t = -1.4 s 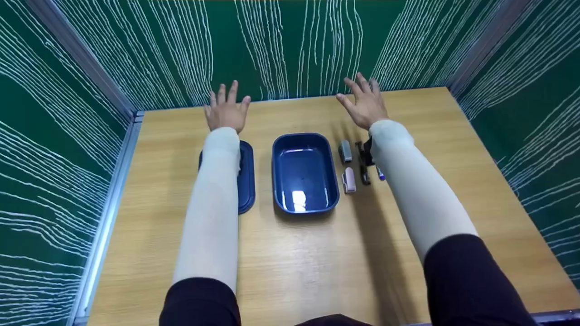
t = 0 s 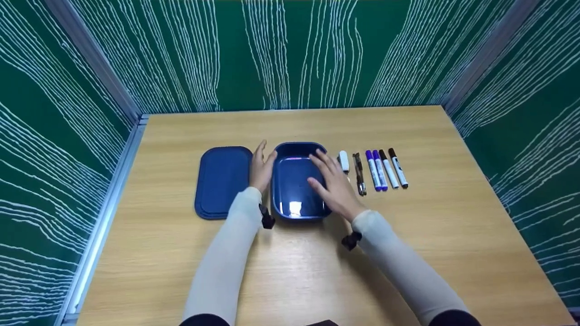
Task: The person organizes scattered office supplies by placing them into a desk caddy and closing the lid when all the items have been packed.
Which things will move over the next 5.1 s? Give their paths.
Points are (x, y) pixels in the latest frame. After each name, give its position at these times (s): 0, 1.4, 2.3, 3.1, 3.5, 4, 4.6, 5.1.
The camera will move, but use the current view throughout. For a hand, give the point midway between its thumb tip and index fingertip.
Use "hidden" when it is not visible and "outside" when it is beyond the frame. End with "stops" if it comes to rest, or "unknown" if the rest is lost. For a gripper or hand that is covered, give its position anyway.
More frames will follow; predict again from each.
right hand: (320, 166) (325, 173) (354, 180) (354, 187) (354, 188) (354, 187) (354, 181) (353, 179)

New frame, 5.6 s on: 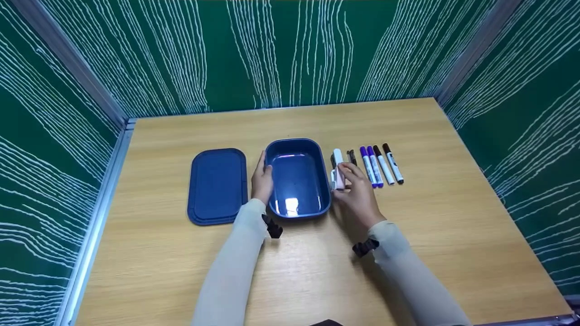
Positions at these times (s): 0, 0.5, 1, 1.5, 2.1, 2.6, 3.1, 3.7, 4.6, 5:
small pink stapler: (338, 179) (332, 180) (324, 180) (317, 182) (305, 186) (299, 188) (294, 190) (289, 193) (286, 196) (284, 195)
right hand: (348, 176) (343, 176) (334, 177) (326, 178) (315, 182) (308, 185) (303, 186) (297, 190) (293, 191) (292, 192)

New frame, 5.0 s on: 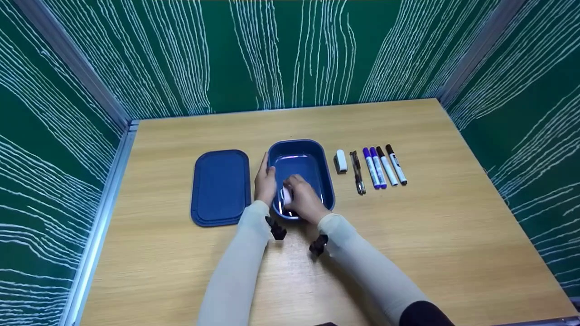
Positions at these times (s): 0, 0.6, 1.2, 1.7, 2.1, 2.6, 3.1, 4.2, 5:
right hand: (295, 193) (292, 194) (293, 191) (294, 192) (309, 169) (342, 146) (353, 157) stops

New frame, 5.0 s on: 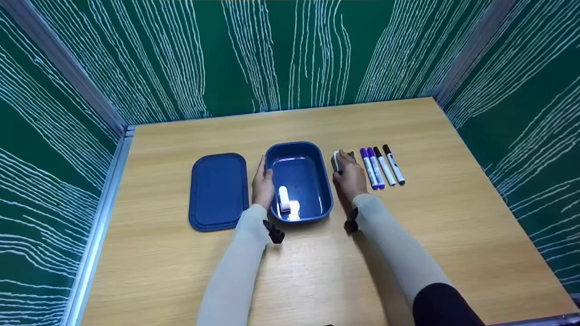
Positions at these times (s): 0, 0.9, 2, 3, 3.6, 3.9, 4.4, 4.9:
small pale blue stapler: (336, 162) (337, 163) (338, 164) (335, 159) (332, 156) (329, 153) (320, 152) (309, 154)
right hand: (348, 161) (350, 162) (351, 163) (346, 158) (342, 154) (339, 152) (331, 151) (320, 153)

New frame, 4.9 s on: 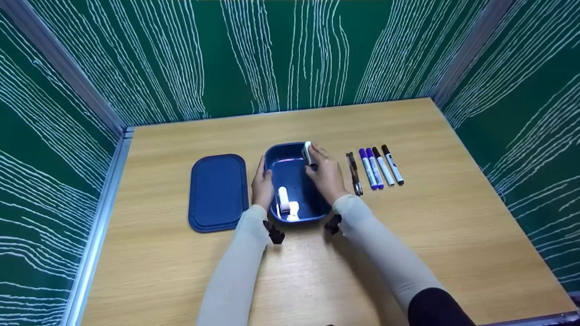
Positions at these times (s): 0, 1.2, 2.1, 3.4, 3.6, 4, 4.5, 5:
small pale blue stapler: (308, 154) (284, 163) (279, 166) (277, 170) stops
right hand: (319, 154) (296, 162) (291, 166) (287, 172) stops

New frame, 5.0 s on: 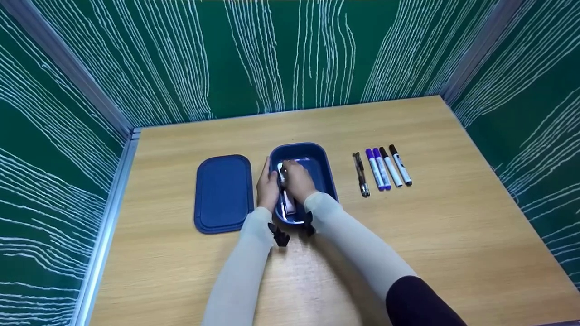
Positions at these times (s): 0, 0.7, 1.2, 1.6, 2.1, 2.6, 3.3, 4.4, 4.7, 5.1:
thin clear pen with black tip: (360, 175) (360, 175) (360, 175) (360, 175) (360, 175) (360, 175) (356, 164) stops
right hand: (295, 173) (297, 169) (317, 160) (345, 152) (367, 154) (368, 164) (368, 169) stops

